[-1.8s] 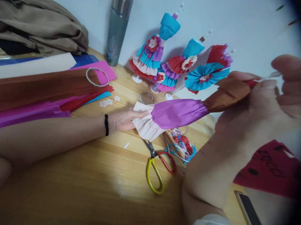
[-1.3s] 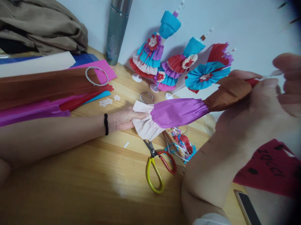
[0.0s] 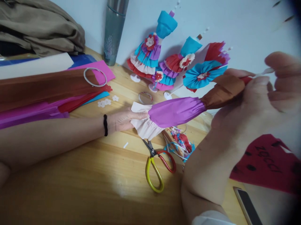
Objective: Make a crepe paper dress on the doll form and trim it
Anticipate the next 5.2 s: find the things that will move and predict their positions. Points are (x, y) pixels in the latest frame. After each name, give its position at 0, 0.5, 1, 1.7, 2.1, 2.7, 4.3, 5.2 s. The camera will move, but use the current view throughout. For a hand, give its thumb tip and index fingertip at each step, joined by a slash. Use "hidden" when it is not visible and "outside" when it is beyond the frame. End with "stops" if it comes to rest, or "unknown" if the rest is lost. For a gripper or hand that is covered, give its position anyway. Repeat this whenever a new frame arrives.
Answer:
doll form with brown, purple and pale pink dress: (188, 108) (190, 107) (189, 105) (188, 106) (189, 105) (189, 106) (155, 142) (154, 139)
left hand: (152, 115)/(157, 109) (150, 125)/(160, 115) (149, 119)/(152, 110) (147, 107)/(153, 107) (147, 107)/(156, 107) (143, 106)/(152, 105) (144, 109)/(140, 113) (137, 108)/(134, 110)
right hand: (252, 78)/(270, 62) (250, 82)/(271, 66) (248, 78)/(268, 60) (249, 78)/(271, 60) (249, 77)/(270, 59) (253, 75)/(269, 63) (182, 127)/(181, 114) (148, 99)/(146, 97)

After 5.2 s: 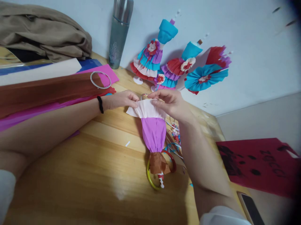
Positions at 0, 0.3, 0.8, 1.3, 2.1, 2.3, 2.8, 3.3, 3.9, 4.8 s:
doll form with brown, purple and pale pink dress: (155, 139) (154, 139) (155, 139) (155, 139) (154, 138) (154, 138) (154, 138) (157, 138) (157, 137) (179, 112)
left hand: (139, 109)/(137, 111) (143, 107)/(134, 108) (138, 109)/(137, 109) (139, 108)/(137, 108) (142, 106)/(138, 107) (144, 105)/(138, 107) (144, 107)/(141, 109) (139, 93)/(140, 97) (137, 94)/(139, 96) (134, 86)/(136, 90)
right hand: (150, 101)/(148, 99) (138, 104)/(138, 97) (147, 102)/(146, 103) (141, 103)/(143, 103) (141, 102)/(141, 102) (142, 101)/(142, 102) (157, 105)/(152, 102) (167, 168)/(154, 167) (156, 178)/(149, 174) (225, 112)/(238, 96)

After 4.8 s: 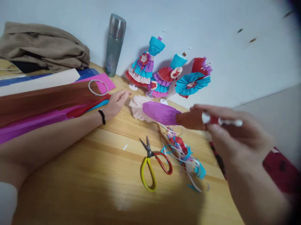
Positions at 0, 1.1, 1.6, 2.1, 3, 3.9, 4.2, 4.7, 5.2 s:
doll form with brown, purple and pale pink dress: (169, 115) (154, 102) (150, 88) (146, 84) (151, 87) (152, 95) (148, 93) (147, 97) (148, 94)
left hand: (129, 93)/(132, 96) (174, 92)/(173, 91) (169, 74)/(167, 75) (164, 68)/(163, 66) (174, 75)/(170, 69) (174, 85)/(176, 82) (171, 85)/(168, 79) (168, 97)/(166, 86) outside/(145, 19)

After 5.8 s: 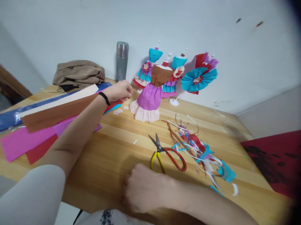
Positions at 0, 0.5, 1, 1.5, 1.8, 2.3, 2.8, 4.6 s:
doll form with brown, purple and pale pink dress: (152, 94) (152, 94) (152, 95) (150, 95) (154, 101) (137, 125) hidden (135, 124)
left hand: (134, 96)/(131, 95) (126, 101)/(127, 102) (155, 94)/(162, 85) (161, 85)/(151, 86) (163, 90)/(153, 91) (147, 118)/(145, 117) unknown
right hand: (131, 202)/(137, 201) (128, 203)/(138, 196) (127, 203)/(136, 195) (126, 203)/(134, 195) (128, 202)/(134, 196) (140, 193)/(142, 195) (160, 185)/(167, 190) (160, 138)/(159, 140)

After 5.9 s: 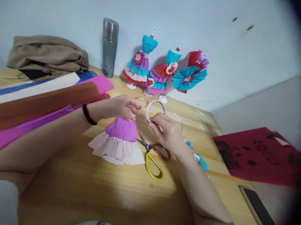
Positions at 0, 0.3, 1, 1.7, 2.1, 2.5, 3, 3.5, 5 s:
scissors with yellow and red handles: (149, 150) (149, 150) (149, 150) (149, 150) (150, 149) (177, 149) (168, 146) (161, 129) (156, 128)
thin white tape roll: (156, 112) (155, 113) (155, 112) (154, 102) (155, 106) (155, 110) (156, 114) (158, 114) (159, 113)
left hand: (137, 119)/(141, 113) (148, 109)/(143, 113) (151, 108)/(149, 114) (149, 110)/(145, 117) unknown
right hand: (148, 122)/(148, 126) (147, 123)/(147, 127) (147, 119)/(145, 121) (155, 136)/(158, 139) (161, 151)/(156, 148) (189, 147)/(172, 145) (186, 164)/(165, 148) (171, 136)/(157, 132) (163, 130)/(150, 134)

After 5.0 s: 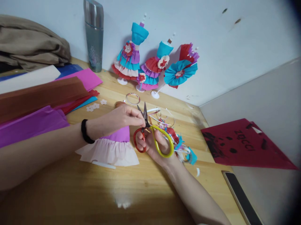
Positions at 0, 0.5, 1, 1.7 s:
scissors with yellow and red handles: (149, 128) (157, 130) (150, 141) (144, 149)
thin white tape roll: (151, 111) (147, 111) (136, 96) (122, 95)
left hand: (145, 124)/(143, 130) (141, 116)/(138, 122) (133, 101)/(130, 106) (121, 96)/(119, 98)
right hand: (156, 130)/(143, 133) (165, 137)/(151, 133) unknown

